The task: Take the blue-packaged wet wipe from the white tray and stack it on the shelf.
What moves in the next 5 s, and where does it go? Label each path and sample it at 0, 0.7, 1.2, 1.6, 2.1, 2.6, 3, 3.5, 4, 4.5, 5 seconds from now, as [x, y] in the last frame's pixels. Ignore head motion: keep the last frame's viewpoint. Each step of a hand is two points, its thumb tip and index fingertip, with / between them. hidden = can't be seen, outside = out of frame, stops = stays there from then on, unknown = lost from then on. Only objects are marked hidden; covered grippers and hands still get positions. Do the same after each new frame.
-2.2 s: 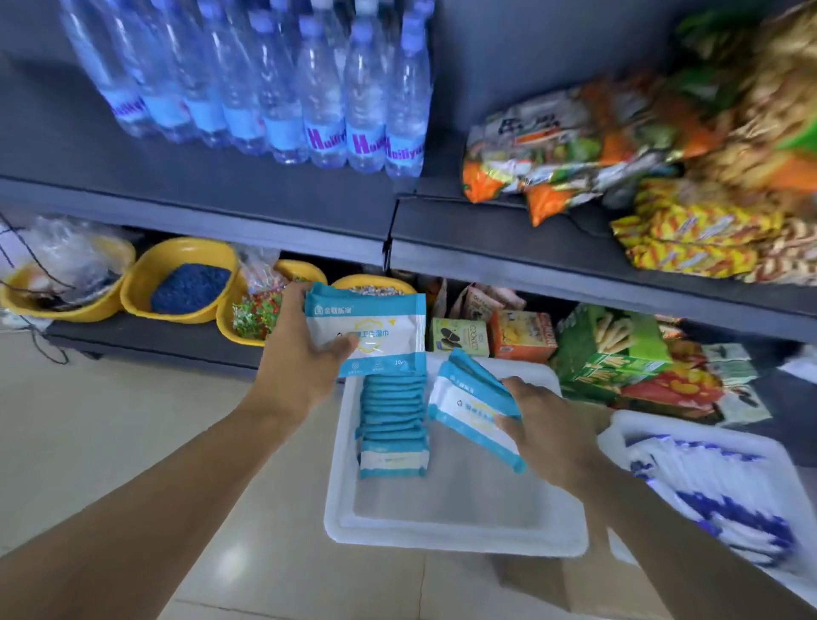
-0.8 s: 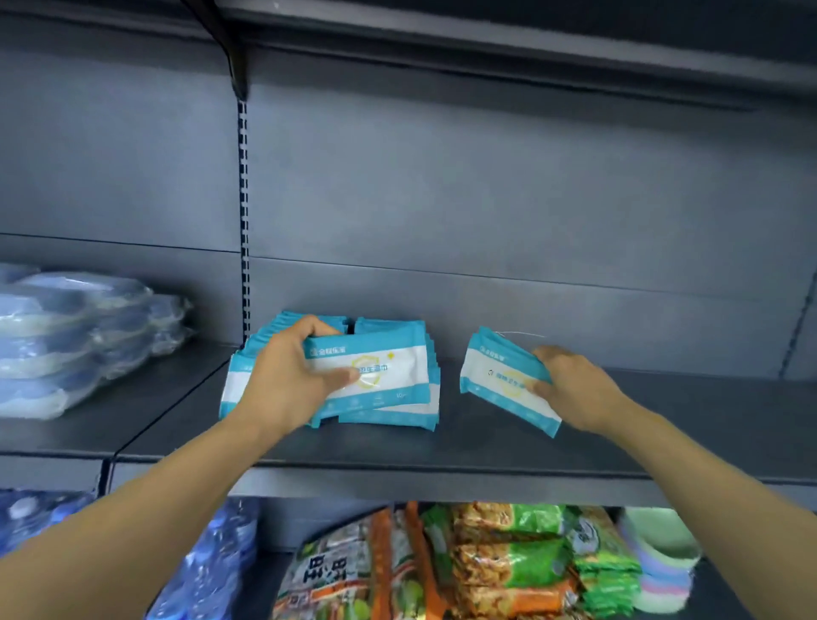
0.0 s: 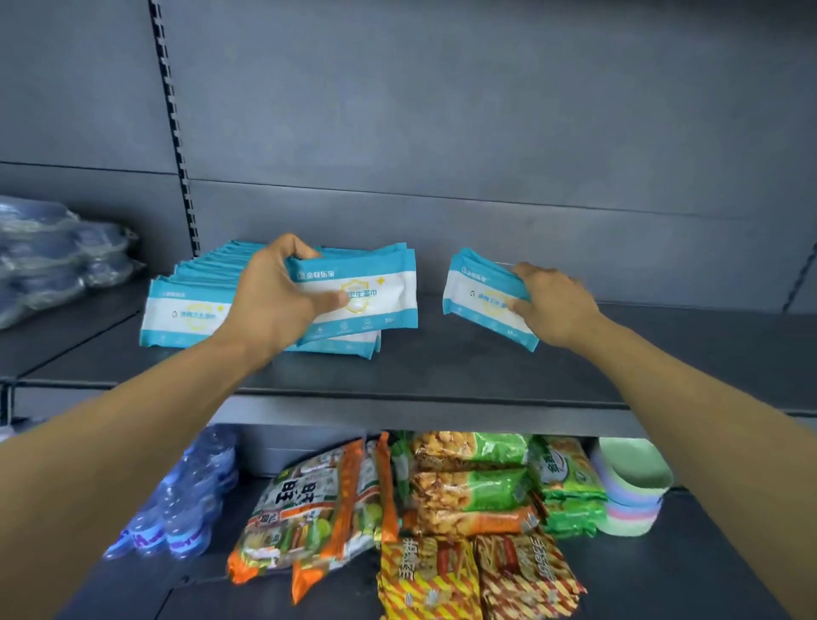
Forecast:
blue wet wipe packs bunch: [490, 299] [503, 306] [448, 280] [433, 278] [436, 276] [441, 284] hidden hidden hidden hidden hidden
blue wet wipe packs bunch: [355, 293] [392, 288] [357, 236] [349, 234] [362, 227] [446, 252] [435, 278] [430, 278] [429, 275] [432, 282] [432, 282]
left hand: [351, 299]/[317, 271] [390, 290]/[359, 265] [354, 236]/[323, 215] [346, 236]/[317, 216] [356, 226]/[335, 203] [439, 255]/[427, 235] [392, 252]/[400, 228] [377, 255]/[382, 233] [376, 254]/[378, 231] [371, 290]/[368, 274] outside/[220, 590]
right hand: [514, 299]/[509, 276] [524, 300]/[516, 290] [465, 274]/[460, 263] [445, 274]/[441, 263] [460, 271]/[468, 244] [456, 268]/[450, 227] [451, 279]/[451, 264] [440, 292]/[449, 258] [444, 281]/[456, 244] [451, 286]/[460, 269] [336, 614]/[346, 571]

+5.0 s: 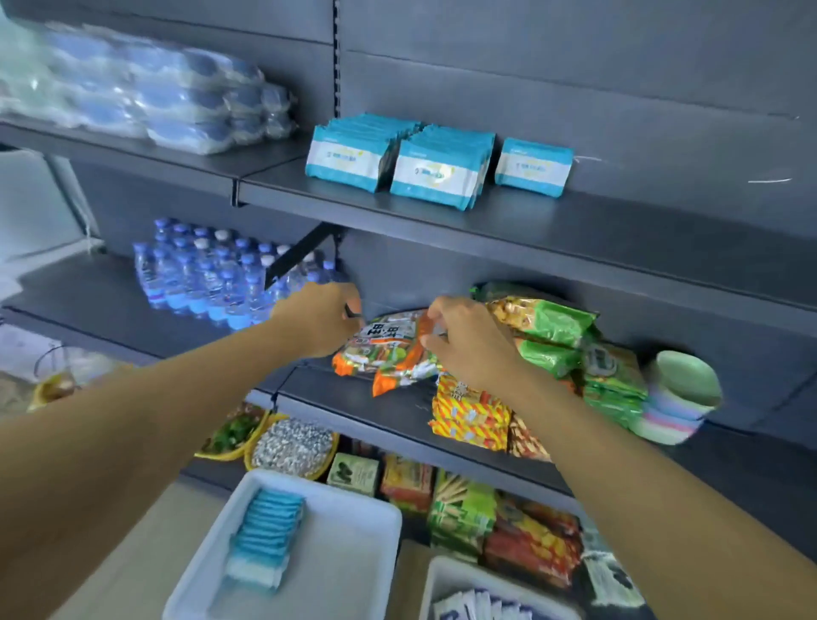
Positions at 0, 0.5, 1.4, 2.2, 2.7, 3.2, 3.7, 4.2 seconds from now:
blue wet wipe packs bunch: [255, 569] [255, 569] [255, 569] [248, 586] stops
left hand: [357, 319]/[356, 309] [246, 453]/[247, 449] [221, 550]/[238, 531] [216, 602]/[228, 586] [237, 577]/[243, 559] [235, 582]/[247, 569] stops
right hand: [422, 332]/[430, 317] [311, 470]/[322, 454] [269, 572]/[285, 551] [293, 558]/[296, 543] [287, 575]/[278, 569] [272, 569]/[278, 557] [270, 567]/[280, 547] [281, 555]/[286, 541]

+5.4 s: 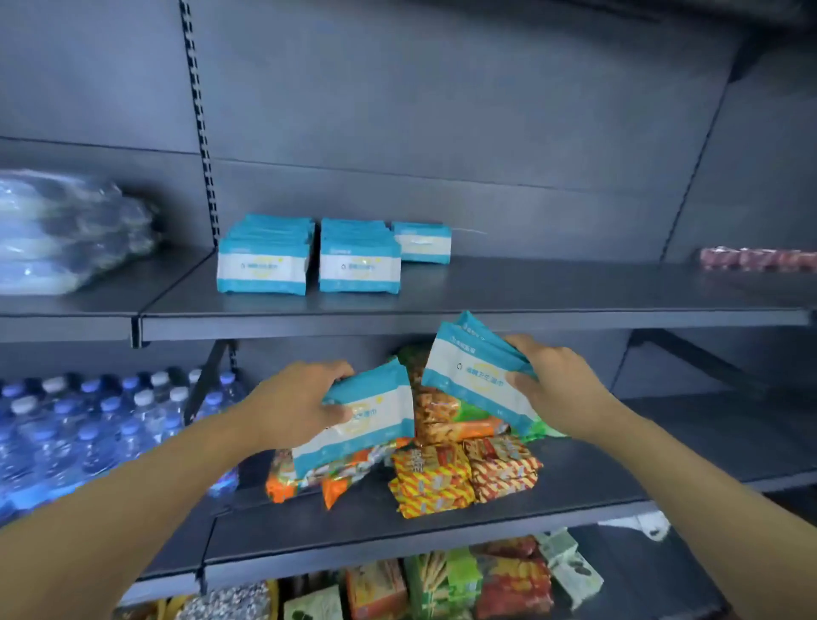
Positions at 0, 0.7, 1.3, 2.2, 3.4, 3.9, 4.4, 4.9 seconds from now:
blue wet wipe packs bunch: [356, 415] [413, 258] [376, 206] [400, 206] [428, 253] stops
blue wet wipe packs bunch: [480, 372] [513, 240] [439, 233] [445, 216] [445, 216] [445, 216] hidden hidden
left hand: [351, 406]/[351, 392] [409, 246]/[404, 230] [373, 201]/[370, 191] [396, 203]/[393, 190] [407, 253]/[404, 225] [407, 220]/[409, 208] [398, 258]/[394, 260] [277, 515]/[275, 515]
right hand: [509, 368]/[497, 338] [498, 255]/[485, 235] [446, 246]/[431, 236] [450, 232]/[457, 217] [448, 263]/[452, 232] [454, 245]/[459, 218] [447, 278]/[445, 262] [360, 490]/[359, 470]

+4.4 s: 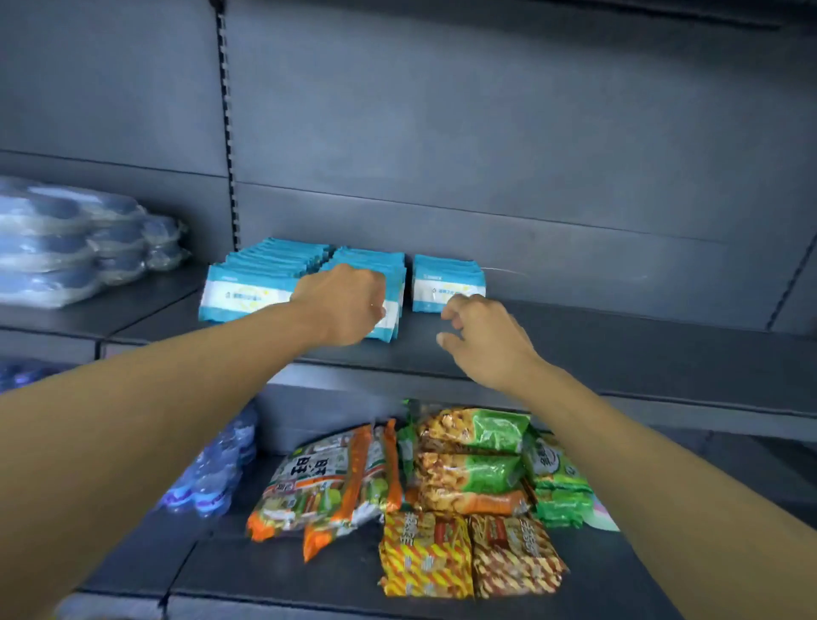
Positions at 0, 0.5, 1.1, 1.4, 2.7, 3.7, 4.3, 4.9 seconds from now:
left hand: [377, 302]/[377, 302] [172, 598]/[175, 593] outside outside outside outside outside outside
right hand: [438, 331]/[442, 311] [278, 586]/[288, 556] outside outside outside outside outside outside

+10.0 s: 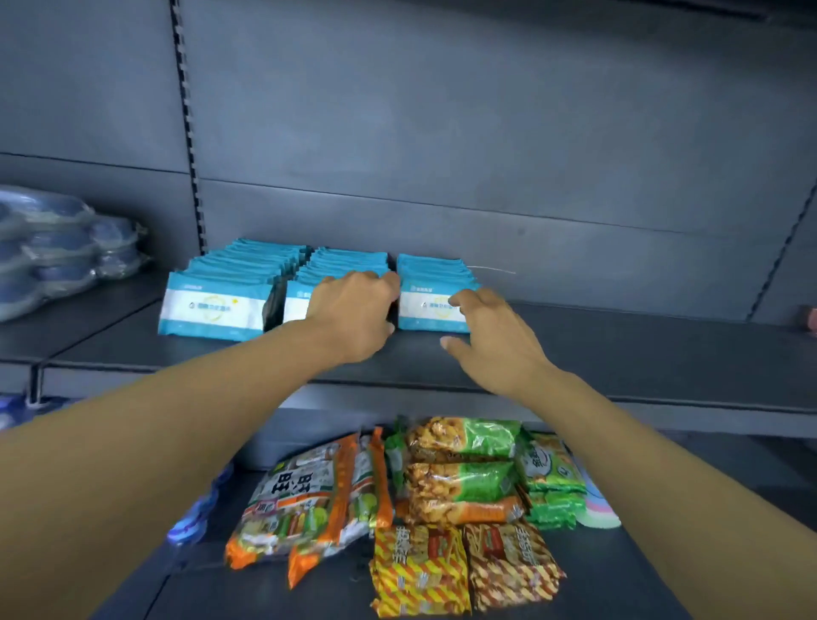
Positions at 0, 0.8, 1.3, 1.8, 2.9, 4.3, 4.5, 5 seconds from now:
blue wet wipe pack: hidden outside outside outside outside [479, 406] [488, 344] [447, 310]
blue wet wipe pack: hidden outside outside outside outside [339, 412] [374, 365] [372, 335]
left hand: [388, 316]/[387, 288] outside outside outside outside [298, 388]/[313, 366] [337, 339]/[351, 327] [347, 302]/[360, 299]
right hand: [441, 332]/[450, 297] outside outside outside outside [523, 397]/[517, 394] [519, 326]/[512, 325] [464, 292]/[459, 295]

